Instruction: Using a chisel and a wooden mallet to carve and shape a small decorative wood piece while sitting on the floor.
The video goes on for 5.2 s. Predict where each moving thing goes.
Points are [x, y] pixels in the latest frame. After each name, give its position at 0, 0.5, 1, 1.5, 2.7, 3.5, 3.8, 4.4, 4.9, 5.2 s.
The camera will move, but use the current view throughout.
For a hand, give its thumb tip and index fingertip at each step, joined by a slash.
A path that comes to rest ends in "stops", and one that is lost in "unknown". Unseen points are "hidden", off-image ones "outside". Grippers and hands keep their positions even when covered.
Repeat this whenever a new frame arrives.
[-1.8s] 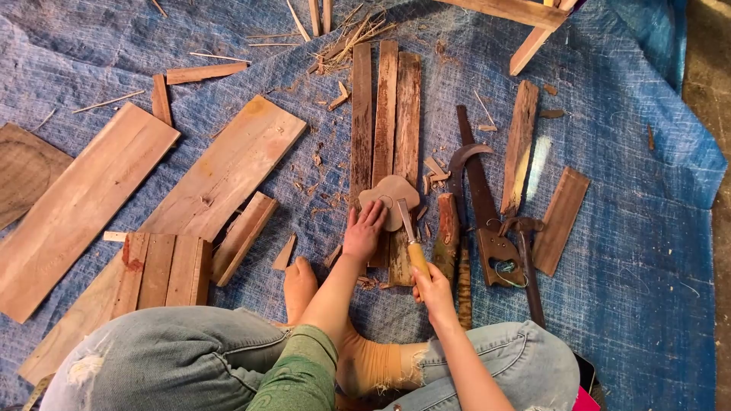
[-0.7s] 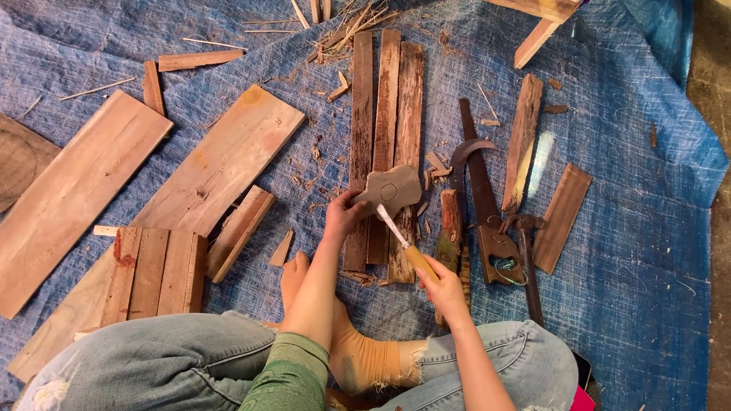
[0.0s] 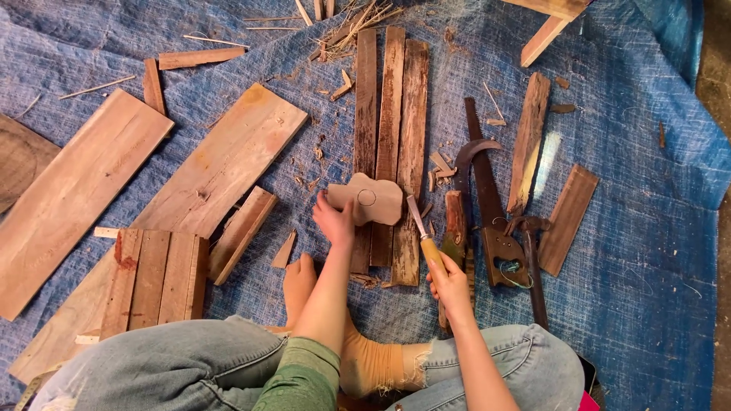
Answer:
small guitar-shaped wood piece: [368, 199] [384, 198] [380, 200] [384, 199] [394, 219] stops
chisel with yellow wooden handle: [426, 239] [451, 242] [442, 241] [439, 242] [441, 255] [434, 248] [423, 234] [426, 214] [414, 192] [407, 187]
left hand: [353, 201]/[325, 190] [371, 198]/[349, 182] [372, 198]/[348, 172] [371, 196]/[354, 177] [406, 236]/[395, 211] [430, 240]/[431, 208] [443, 241]/[431, 207] [450, 220]/[438, 211] [437, 197]/[422, 193] [430, 192]/[417, 187]
right hand: [432, 261]/[437, 254] [457, 269]/[465, 258] [448, 266]/[454, 255] [444, 265]/[452, 254] [464, 283]/[467, 271] [417, 255]/[438, 229] [411, 301]/[425, 286] [379, 336]/[404, 341] [407, 350]/[424, 363] [401, 332]/[410, 335]

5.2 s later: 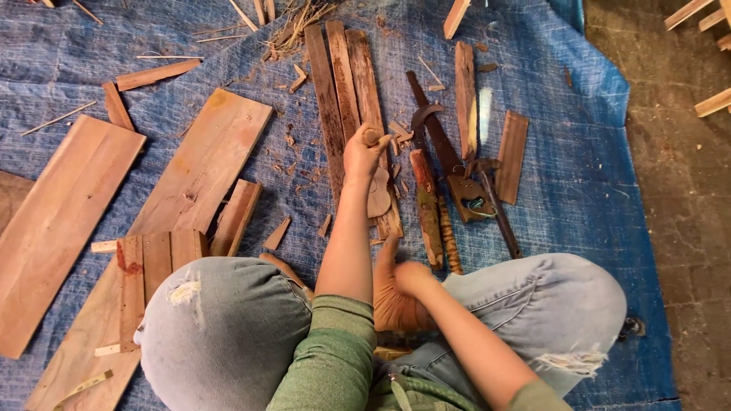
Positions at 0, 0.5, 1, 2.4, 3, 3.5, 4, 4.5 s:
chisel with yellow wooden handle: [371, 140] [335, 150] [342, 136] [344, 118] [337, 122] [339, 124] [342, 127] [355, 114]
left hand: [391, 140]/[380, 139] [355, 141]/[346, 145] [361, 127]/[351, 131] [353, 123]/[347, 111] [347, 126]/[338, 114] [346, 130]/[339, 117] [350, 133]/[345, 120] [369, 124]/[365, 112]
right hand: [395, 278]/[404, 281] [362, 208]/[365, 217] [411, 149]/[416, 138] [383, 193]/[384, 201] [385, 193]/[384, 202] [384, 193]/[384, 202] [385, 193]/[384, 201] [388, 190]/[388, 195]

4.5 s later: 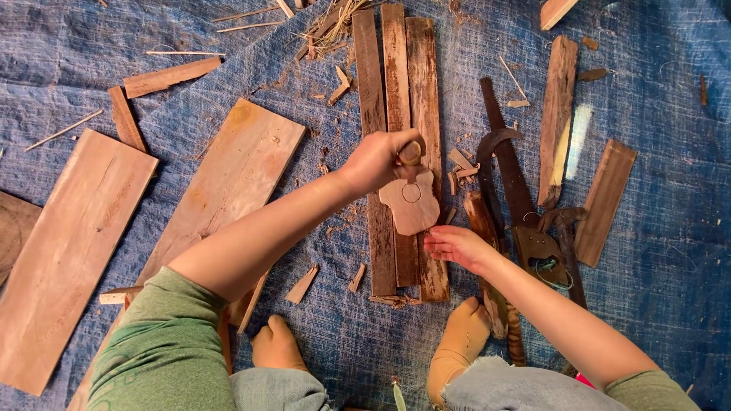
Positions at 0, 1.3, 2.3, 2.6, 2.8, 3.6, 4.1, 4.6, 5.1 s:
chisel with yellow wooden handle: [410, 158] [410, 153] [428, 167] [425, 158] [428, 164] [421, 170] [418, 170] [417, 172] [429, 179]
rough log mallet with bark: [488, 266] [488, 266] [488, 266] [488, 266] [488, 266] [488, 266] [496, 252] [489, 250] [562, 203]
left hand: [426, 174]/[424, 158] [388, 106]/[372, 113] [438, 189]/[444, 164] [435, 173]/[431, 155] [436, 182]/[433, 159] [430, 180]/[432, 164] [427, 180]/[412, 172] [425, 185]/[422, 176] [437, 192]/[432, 190]
right hand: [434, 232]/[431, 230] [460, 211]/[466, 192] [441, 206]/[439, 197] [417, 183]/[421, 180] [424, 175]/[423, 180] [441, 183]/[444, 161] [497, 309]/[517, 283] [491, 307]/[515, 289] [550, 282]/[589, 251]

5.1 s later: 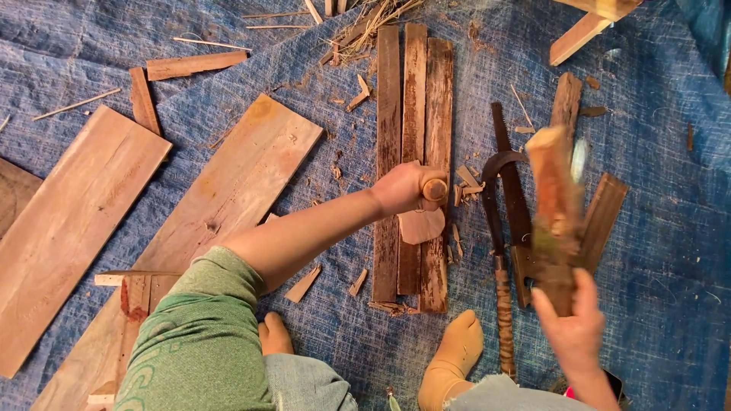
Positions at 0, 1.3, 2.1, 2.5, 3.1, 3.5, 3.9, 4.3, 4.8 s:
chisel with yellow wooden handle: [432, 191] [436, 187] [405, 167] [400, 179] [400, 187] [410, 190] [418, 194] [409, 178] [402, 167]
rough log mallet with bark: [554, 223] [497, 218] [500, 226] [481, 254] [478, 255] [576, 188] [497, 214] [490, 208] [490, 214]
left hand: [438, 204]/[434, 201] [430, 203]/[426, 197] [421, 172]/[419, 164] [414, 193]/[411, 183] [411, 198]/[411, 190] [418, 202]/[418, 194] [433, 202]/[429, 193] [422, 187]/[419, 185] [415, 178]/[419, 169]
right hand: [537, 297]/[574, 270] [535, 287]/[546, 248] [501, 294]/[510, 277] [493, 316]/[495, 301] [489, 316]/[493, 303] [542, 280]/[573, 251] [513, 274]/[542, 244] [501, 272]/[526, 247] [491, 282]/[500, 274]

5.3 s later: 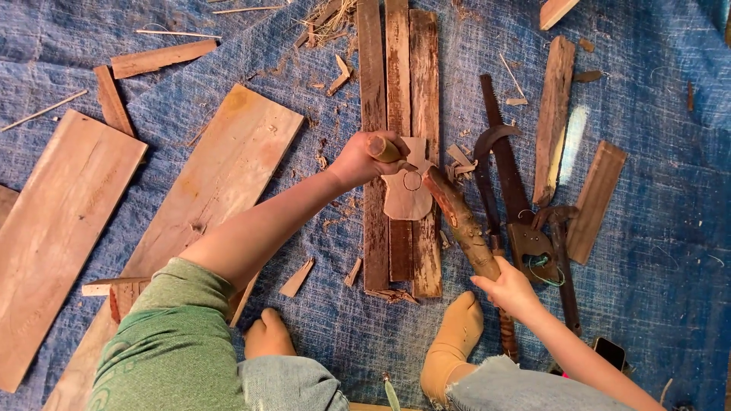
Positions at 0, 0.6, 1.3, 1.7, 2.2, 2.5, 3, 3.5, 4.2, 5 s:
chisel with yellow wooden handle: [392, 155] [392, 156] [400, 157] [408, 159] [409, 156] [409, 154] [391, 144] [390, 155] [391, 157] [403, 155]
rough log mallet with bark: [461, 225] [461, 225] [461, 222] [619, 148] [459, 190] [478, 214] [484, 199] [467, 226] [466, 226] [521, 163]
left hand: [406, 167]/[406, 152] [408, 169]/[408, 155] [415, 174]/[418, 159] [414, 175]/[420, 164] [415, 176]/[423, 157] [419, 165]/[417, 150] [408, 152]/[407, 141] [403, 162]/[402, 151] [407, 164]/[406, 153] [413, 168]/[417, 157]
right hand: [474, 281]/[482, 269] [473, 282]/[480, 273] [470, 280]/[480, 267] [539, 245]/[568, 224] [517, 248]/[532, 216] [519, 255]/[540, 221] [495, 262]/[509, 242] [482, 281]/[492, 268] [481, 281]/[492, 268] [517, 253]/[538, 225]

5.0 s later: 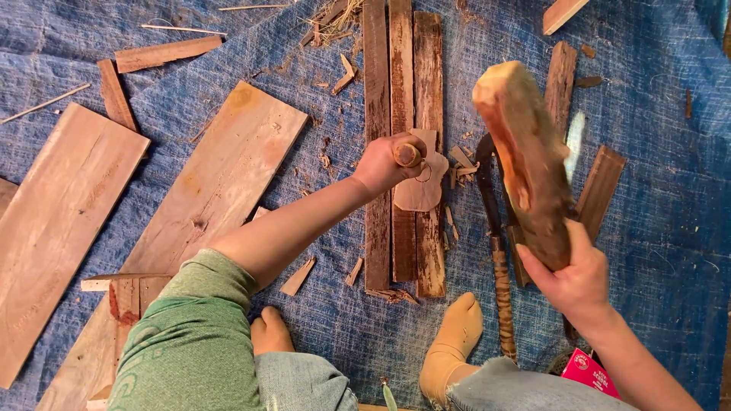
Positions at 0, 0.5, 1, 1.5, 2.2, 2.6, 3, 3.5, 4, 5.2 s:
rough log mallet with bark: [527, 166] [466, 188] [504, 175] [476, 228] [471, 229] [472, 227] [474, 226] [574, 140] [565, 142] [516, 165]
right hand: [521, 255]/[543, 228] [520, 252]/[538, 221] [515, 255]/[530, 232] [492, 282]/[502, 270] [487, 284]/[499, 271] [486, 283]/[500, 268] [485, 280]/[494, 271] [548, 246]/[576, 217] [544, 246]/[569, 222] [523, 257]/[544, 223]

